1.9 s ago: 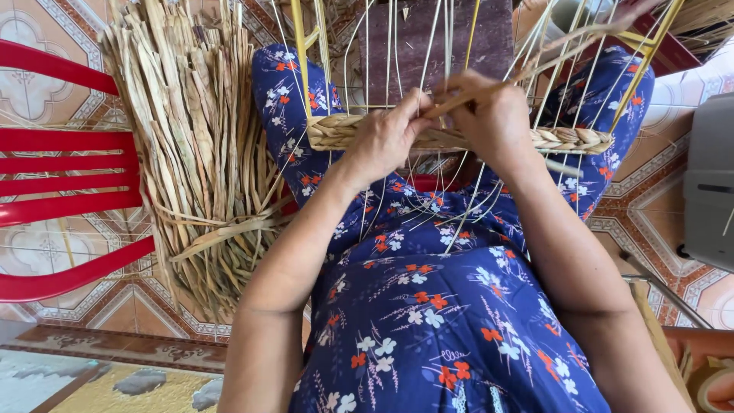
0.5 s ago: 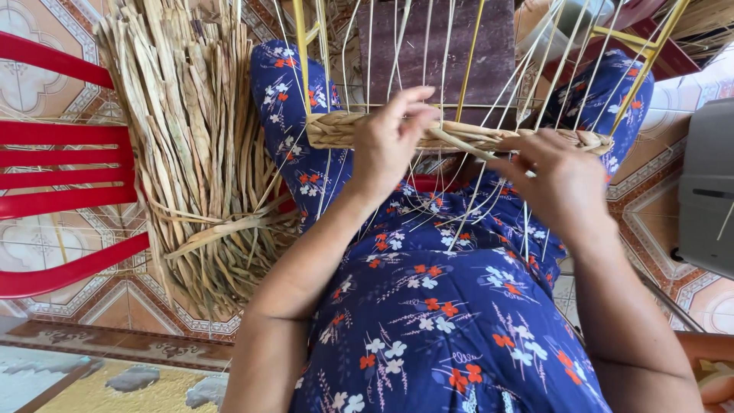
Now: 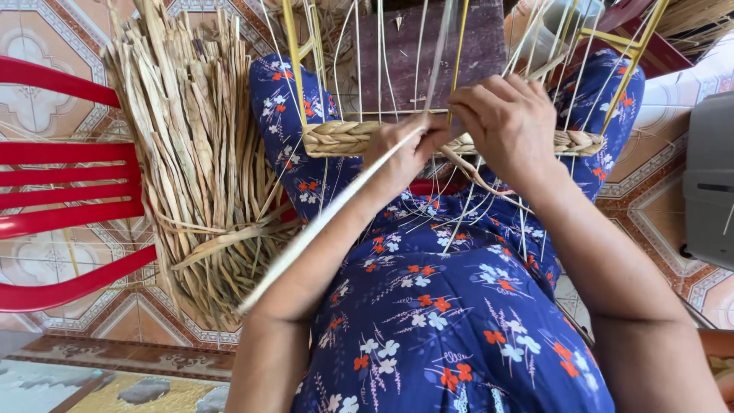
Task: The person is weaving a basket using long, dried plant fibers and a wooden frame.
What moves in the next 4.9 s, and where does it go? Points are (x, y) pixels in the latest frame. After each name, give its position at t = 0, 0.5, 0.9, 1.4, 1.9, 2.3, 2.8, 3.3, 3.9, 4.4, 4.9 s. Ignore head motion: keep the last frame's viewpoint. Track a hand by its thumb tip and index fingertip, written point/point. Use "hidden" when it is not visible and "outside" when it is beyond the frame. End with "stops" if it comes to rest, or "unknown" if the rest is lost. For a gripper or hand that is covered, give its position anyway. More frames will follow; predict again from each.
yellow basket frame with woven rim: (453, 101) (452, 105) (458, 102) (454, 105) (476, 104) (466, 103) (450, 107) (394, 130) (455, 102) (456, 106) (450, 109)
long dried fiber strand: hidden hidden hidden hidden hidden hidden (81, 108) (330, 69) (667, 170) (541, 161) (548, 167)
short dried fiber strand: (476, 174) (444, 142) (484, 167) (482, 179) (482, 179) (482, 179) (482, 179) (482, 179) (482, 179) (481, 195) (480, 193)
left hand: (448, 134)/(444, 127) (446, 133)/(436, 123) (450, 110)/(449, 109) (419, 101)/(427, 90) (199, 153)/(196, 152) (200, 158)/(193, 163) (80, 131)/(87, 128) (274, 101)/(263, 86) (427, 146)/(431, 132) (441, 153)/(453, 147) (440, 118)/(437, 112)
right hand: (461, 106)/(470, 102) (445, 106)/(451, 83) (481, 89)/(504, 47) (536, 123)/(533, 116) (685, 154)/(669, 156) (623, 130)/(617, 123) (606, 126)/(599, 122) (549, 152)/(546, 112) (675, 234)/(700, 195) (510, 149)/(512, 133) (466, 135)/(473, 122)

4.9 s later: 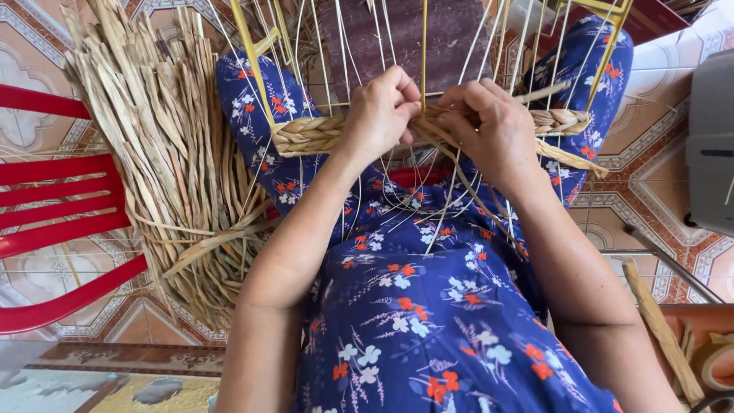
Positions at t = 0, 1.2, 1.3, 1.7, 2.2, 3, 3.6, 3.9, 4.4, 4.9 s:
yellow basket frame with woven rim: (424, 92) (428, 85) (429, 83) (423, 82) (427, 79) (428, 82) (430, 82) (431, 78) (428, 77) (418, 77)
long dried fiber strand: (533, 146) (528, 138) (535, 142) (559, 161) (536, 165) (542, 157) (568, 96) (557, 73) (585, 82) (571, 133)
short dried fiber strand: (464, 178) (448, 144) (457, 131) (501, 69) (502, 80) (503, 109) (497, 141) (493, 155) stops
left hand: (417, 102)/(414, 96) (427, 121)/(431, 93) (440, 123)/(452, 96) (443, 108)/(438, 104) (449, 99)/(446, 100) (453, 103)/(455, 99) (463, 110)/(462, 113) (456, 115)/(458, 112) (460, 101)/(460, 106) (461, 94)/(463, 100)
right hand: (443, 119)/(449, 103) (450, 166)/(466, 133) (465, 151)/(469, 129) (464, 128)/(464, 120) (513, 96)/(508, 109) (479, 149)/(491, 134) (494, 119)/(495, 108) (482, 105)/(474, 96) (569, 95)/(552, 99) (516, 124)/(548, 121)

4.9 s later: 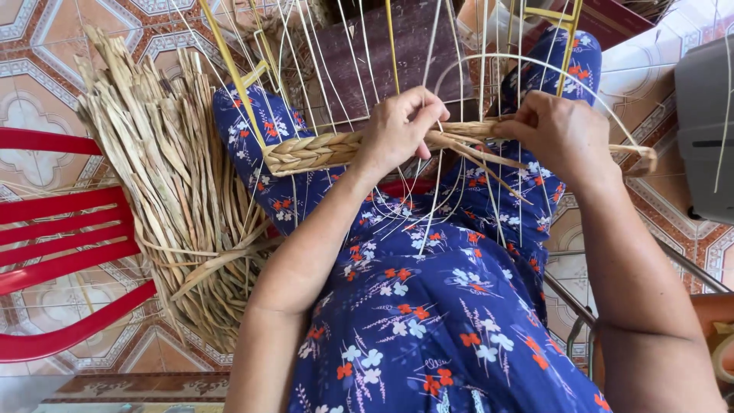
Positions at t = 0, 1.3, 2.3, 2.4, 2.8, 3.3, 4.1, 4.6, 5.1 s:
long dried fiber strand: (545, 135) (551, 132) (541, 135) (542, 134) (544, 141) (539, 153) (609, 75) (596, 102) (591, 108)
short dried fiber strand: (476, 158) (513, 70) (500, 113) (500, 114) (512, 115) (515, 116) (501, 149) (506, 145) (508, 137)
left hand: (439, 106)/(442, 112) (460, 117)/(456, 121) (467, 111)/(473, 107) (462, 104)/(466, 97) (462, 107)/(460, 89) (463, 97)/(464, 93) (468, 117)/(469, 112) (482, 115)/(484, 115) (459, 72)/(464, 79)
right hand: (497, 131)/(528, 125) (497, 114)/(501, 106) (491, 124)/(507, 112) (497, 121)/(509, 113) (501, 159)/(512, 150) (490, 167)/(498, 157) (534, 66)/(532, 71) (549, 118)/(554, 98) (549, 125)/(561, 116)

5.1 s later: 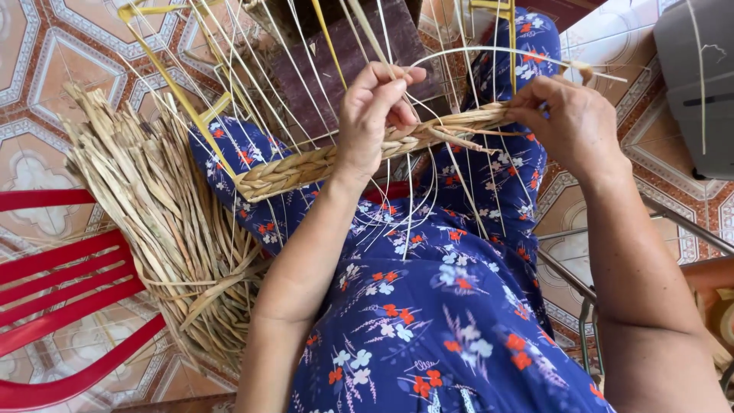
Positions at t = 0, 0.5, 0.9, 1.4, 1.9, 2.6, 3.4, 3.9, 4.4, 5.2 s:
yellow basket frame with woven rim: (353, 109) (345, 107) (352, 109) (356, 115) (355, 112) (355, 111) (347, 117) (363, 127) (344, 127) (344, 127)
long dried fiber strand: (510, 109) (532, 99) (542, 81) (542, 81) (542, 81) (542, 81) (497, 114) (479, 149) (491, 156) (491, 156)
short dried fiber strand: (461, 141) (461, 141) (461, 141) (462, 127) (477, 80) (464, 66) hidden hidden hidden hidden
left hand: (403, 84)/(409, 89) (419, 85)/(419, 72) (393, 94)/(384, 73) (447, 104)/(447, 98) (450, 109)/(449, 109) (448, 102)/(448, 96) (416, 103)/(406, 65) (159, 199)/(159, 187) (151, 228)/(136, 240) (58, 164)/(53, 150)
right hand: (508, 117)/(518, 107) (642, 66)/(651, 37) (632, 96)/(627, 93) (464, 136)/(474, 125) (477, 110)/(473, 102) (484, 97)/(485, 94) (494, 114)/(504, 103) (515, 167)/(527, 167) (608, 140)/(608, 160) (505, 136)/(494, 121)

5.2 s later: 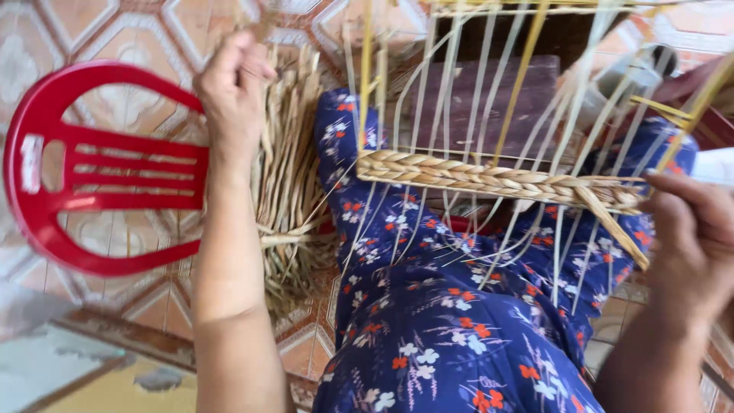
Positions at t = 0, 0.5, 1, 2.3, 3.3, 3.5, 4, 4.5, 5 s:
yellow basket frame with woven rim: (507, 138) (507, 138) (491, 120) (495, 117) (497, 114) (491, 113) (490, 112) (487, 115) (495, 117)
long dried fiber strand: (610, 224) (610, 224) (624, 209) (608, 196) hidden hidden hidden hidden hidden
long dried fiber strand: (264, 25) (707, 237) (650, 159) outside (709, 183) (721, 179) outside (696, 176) (663, 188)
left hand: (260, 52)/(264, 38) (572, 167)/(585, 148) (597, 166)/(597, 153) (607, 155)/(601, 150) (607, 162)/(609, 159) (601, 160)/(604, 156) (610, 150)/(604, 153) (615, 161)/(616, 163) (630, 127)/(631, 127)
right hand: (663, 201)/(657, 183) outside outside (619, 186)/(637, 186) (632, 166)/(644, 142) (693, 132)/(690, 128) outside (696, 189)/(702, 161) (725, 224)/outside

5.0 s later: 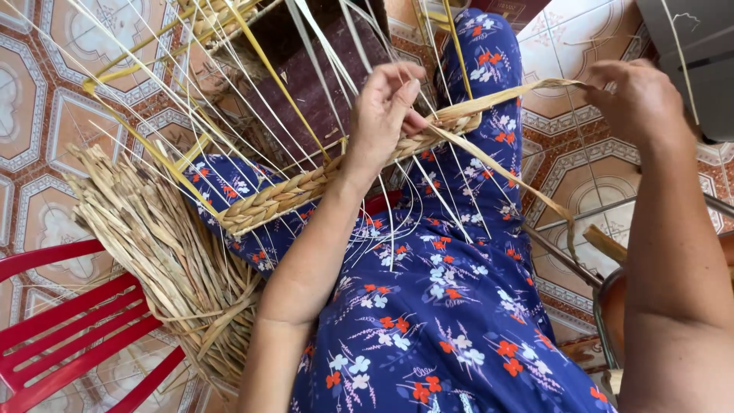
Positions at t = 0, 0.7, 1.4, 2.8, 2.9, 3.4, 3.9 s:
long dried fiber strand: (522, 89) (478, 111) (480, 122) (503, 102) (499, 78) (453, 39) (448, 33)
left hand: (414, 84)/(420, 80) (456, 120)/(456, 113) (439, 106)/(440, 97) (454, 103)/(452, 77) (469, 112)/(465, 93) (457, 93)/(447, 88) (454, 90)/(458, 92)
right hand: (587, 93)/(597, 65) (472, 113)/(474, 105) (511, 59)/(499, 66) (522, 94)/(534, 93) (513, 56)/(527, 53) (468, 72)/(457, 58) (462, 53)/(453, 58)

